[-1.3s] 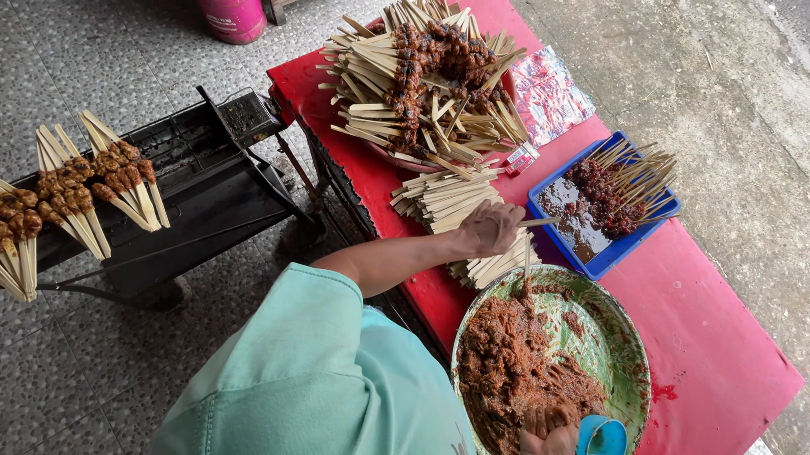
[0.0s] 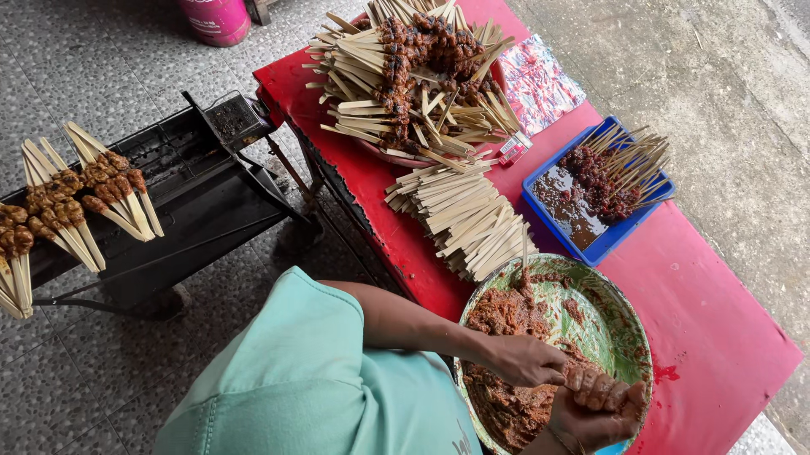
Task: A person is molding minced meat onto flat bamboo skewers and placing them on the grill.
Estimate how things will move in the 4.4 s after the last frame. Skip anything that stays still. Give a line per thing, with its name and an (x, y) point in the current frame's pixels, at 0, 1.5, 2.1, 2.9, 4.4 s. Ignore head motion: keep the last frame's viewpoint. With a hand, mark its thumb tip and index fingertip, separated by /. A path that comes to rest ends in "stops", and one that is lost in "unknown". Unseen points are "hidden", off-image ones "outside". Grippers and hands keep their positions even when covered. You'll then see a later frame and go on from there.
flat bamboo skewer with minced meat: (566, 377) (521, 284) stops
flat bamboo skewer with minced meat: hidden hidden hidden (549, 298) (558, 394)
left hand: (569, 386)/(553, 393) (505, 244)/(507, 238) (481, 233)/(474, 222) (515, 304)/(519, 309) (537, 394)/(521, 394)
right hand: (648, 382)/(614, 412) (519, 379)/(521, 374) (587, 401)/(583, 404) (624, 417)/(627, 412) (623, 407)/(595, 422)

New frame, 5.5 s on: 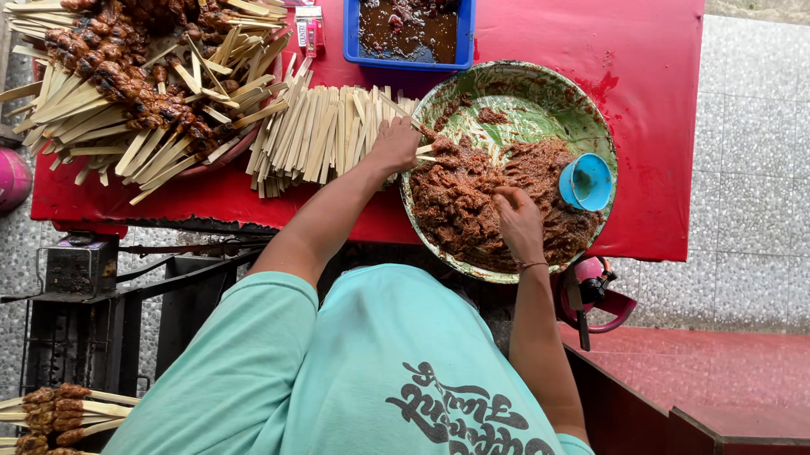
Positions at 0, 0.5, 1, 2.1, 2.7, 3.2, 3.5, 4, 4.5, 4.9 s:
flat bamboo skewer with minced meat: (430, 158) (432, 146) (409, 117) stops
flat bamboo skewer with minced meat: (427, 148) (430, 137) (411, 111) stops
flat bamboo skewer with minced meat: hidden hidden hidden hidden (417, 129) (500, 200) (493, 191) (485, 179) (424, 144) (403, 147)
left hand: (415, 165)/(416, 155) (427, 148)/(425, 156) (420, 98)/(418, 109) (353, 150)/(347, 150) (400, 148)/(407, 152) (479, 209)/(475, 221) (487, 201)/(484, 215) (475, 191)/(477, 205) (430, 164)/(433, 155) (484, 240)/(512, 217)
right hand: (499, 202)/(495, 196) (523, 226)/(517, 221) (593, 192)/(591, 188) (541, 187)/(536, 180) (492, 183)/(495, 185) (564, 149)/(532, 162) (548, 139)/(537, 186) (527, 134)/(523, 164) (560, 161)/(546, 167) (565, 143)/(544, 148)

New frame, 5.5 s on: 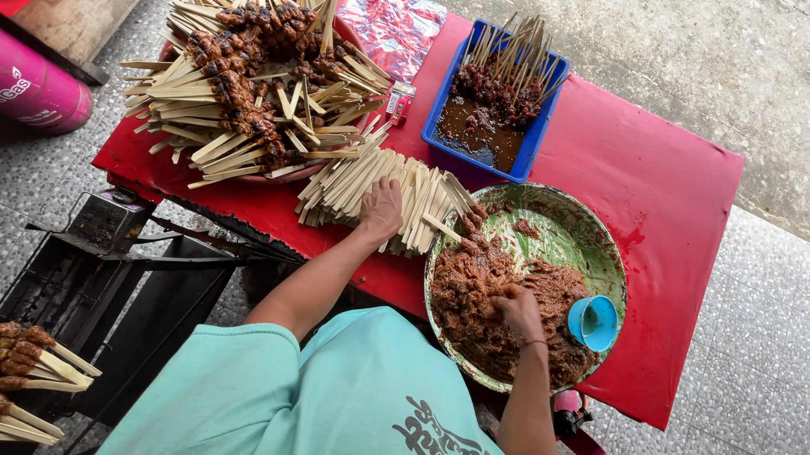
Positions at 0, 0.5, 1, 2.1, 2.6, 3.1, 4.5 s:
flat bamboo skewer with minced meat: hidden hidden hidden (518, 304) (523, 306) (492, 231) (475, 210)
left hand: (391, 216)/(395, 199) (397, 208)/(387, 195) (402, 195)/(402, 193) (510, 313)/(509, 324) (505, 326)/(498, 331) (480, 240)/(483, 241) (451, 237)/(445, 231)
right hand: (490, 306)/(490, 297) (569, 312)/(565, 319) (523, 292)/(519, 297) (588, 282)/(570, 320) (582, 290)/(567, 318) (609, 343)/(594, 344) (581, 345)/(567, 342)

